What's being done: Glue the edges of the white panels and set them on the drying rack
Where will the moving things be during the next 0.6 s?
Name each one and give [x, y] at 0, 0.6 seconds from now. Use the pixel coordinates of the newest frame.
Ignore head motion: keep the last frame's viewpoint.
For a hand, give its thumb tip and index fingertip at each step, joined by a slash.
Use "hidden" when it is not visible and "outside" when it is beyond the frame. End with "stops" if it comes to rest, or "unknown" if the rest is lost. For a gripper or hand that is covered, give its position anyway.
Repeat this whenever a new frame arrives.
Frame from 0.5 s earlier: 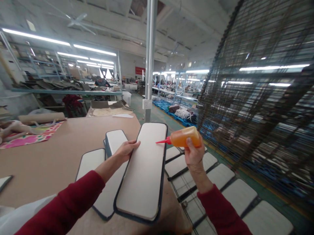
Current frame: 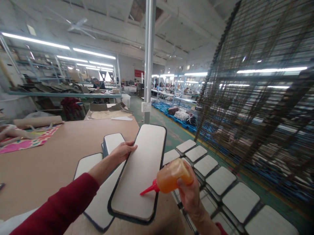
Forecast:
amber glue bottle with red nozzle: [180, 154] [175, 170]

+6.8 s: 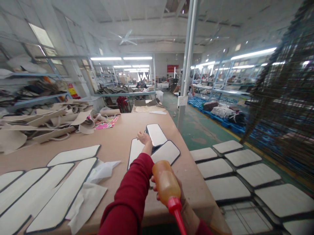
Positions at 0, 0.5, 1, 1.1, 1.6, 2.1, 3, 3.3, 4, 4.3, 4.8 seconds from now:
amber glue bottle with red nozzle: [166, 183] [162, 199] [171, 170] [173, 170] [200, 168] [227, 172] [247, 186] [250, 186] [252, 187] [257, 189] [285, 167]
white panel with dark edging: [163, 155] [163, 155] [163, 155] [163, 155] [163, 155] [162, 148] [167, 151] [166, 153] [165, 160] [164, 169] [189, 161]
left hand: [153, 131]/[150, 128] [143, 128]/[140, 126] unknown
right hand: [169, 170]/[152, 176] [168, 180]/[148, 190] [173, 163]/[162, 160] [175, 162]/[168, 160] [204, 167]/[198, 161] [238, 171]/[229, 166] [264, 187]/[247, 176] [267, 189]/[250, 177] [275, 191]/[254, 178] [279, 193]/[258, 179] outside/[288, 150]

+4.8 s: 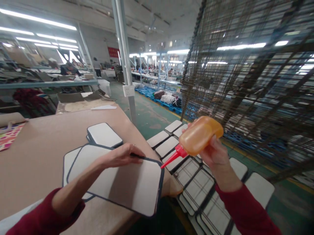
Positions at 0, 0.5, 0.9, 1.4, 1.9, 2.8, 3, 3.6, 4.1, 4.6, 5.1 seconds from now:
amber glue bottle with red nozzle: [200, 136] [204, 135] [205, 139] [204, 142] [207, 142] [199, 144] [198, 146] [200, 152] [199, 156] [199, 154] [202, 153]
white panel with dark edging: [116, 178] [128, 209] [130, 231] outside outside outside outside outside outside [86, 226] [99, 216]
left hand: [142, 163]/[145, 165] [156, 175]/[160, 175] [159, 185]/[164, 183] [151, 184]/[155, 181] [138, 171]/[143, 173] [132, 165]/[136, 169] [132, 165]/[134, 169] [129, 163]/[133, 166] [127, 161]/[131, 162] [119, 158]/[125, 155] [121, 155]/[125, 153]
right hand: [212, 136]/[200, 123] [221, 134]/[198, 116] [222, 139]/[198, 119] [220, 141]/[197, 122] [223, 144]/[208, 123] [211, 145]/[200, 126] [211, 147]/[199, 127] [213, 153]/[200, 140] [213, 160]/[197, 142] [211, 159]/[202, 140] [211, 159]/[207, 141]

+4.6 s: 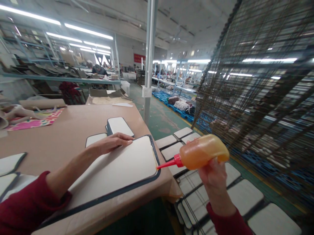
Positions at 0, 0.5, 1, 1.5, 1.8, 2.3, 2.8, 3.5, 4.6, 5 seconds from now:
amber glue bottle with red nozzle: [203, 152] [206, 152] [200, 147] [192, 145] [194, 143] [190, 144] [187, 147] [188, 149] [186, 152] [186, 154]
white panel with dark edging: [112, 174] [118, 175] [127, 172] [127, 173] [125, 174] [124, 175] [122, 177] [125, 176] [130, 163] [129, 158]
left hand: [133, 144]/[137, 144] [135, 143]/[137, 142] [135, 144]/[134, 143] [131, 143]/[131, 145] [130, 143]/[129, 146] [129, 143]/[127, 146] [129, 141]/[127, 143] [133, 135]/[130, 136] [134, 130]/[134, 129] [131, 128]/[132, 127]
right hand: [213, 156]/[208, 141] [213, 158]/[212, 144] [206, 150]/[208, 139] [198, 146]/[201, 138] [199, 144]/[198, 138] [196, 145]/[196, 136] [193, 148]/[193, 140] [196, 151]/[193, 138] [195, 155]/[192, 140] [195, 157]/[192, 141]

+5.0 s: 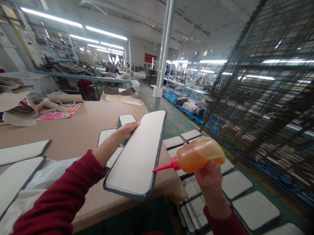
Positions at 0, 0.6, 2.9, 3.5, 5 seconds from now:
amber glue bottle with red nozzle: [199, 155] [200, 158] [165, 159] [160, 162] [215, 141]
white panel with dark edging: [139, 154] [137, 148] [149, 146] [148, 153] [137, 159]
left hand: [142, 125]/[143, 124] [138, 123]/[141, 121] [133, 151]/[135, 147] [146, 148]/[145, 140] [153, 144]/[156, 148]
right hand: [209, 159]/[205, 143] [209, 162]/[205, 144] [173, 156]/[166, 153] [166, 158]/[161, 158] [227, 143]/[221, 130]

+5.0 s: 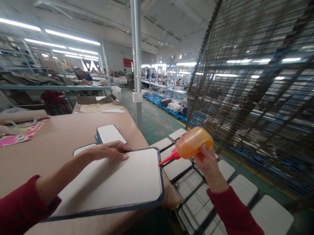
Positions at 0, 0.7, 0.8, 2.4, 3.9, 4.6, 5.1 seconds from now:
amber glue bottle with red nozzle: [193, 143] [194, 146] [194, 146] [198, 156] [186, 146] [181, 150] [178, 153]
white panel with dark edging: [111, 183] [110, 182] [109, 182] hidden [116, 186] [118, 185] [118, 186]
left hand: [130, 160]/[135, 162] [128, 158]/[132, 154] [128, 158]/[132, 155] unknown
right hand: [202, 144]/[197, 130] [204, 148]/[196, 131] [204, 148]/[196, 131] [206, 160]/[205, 142] [191, 146]/[192, 140] [185, 150]/[187, 144] [183, 154]/[184, 146]

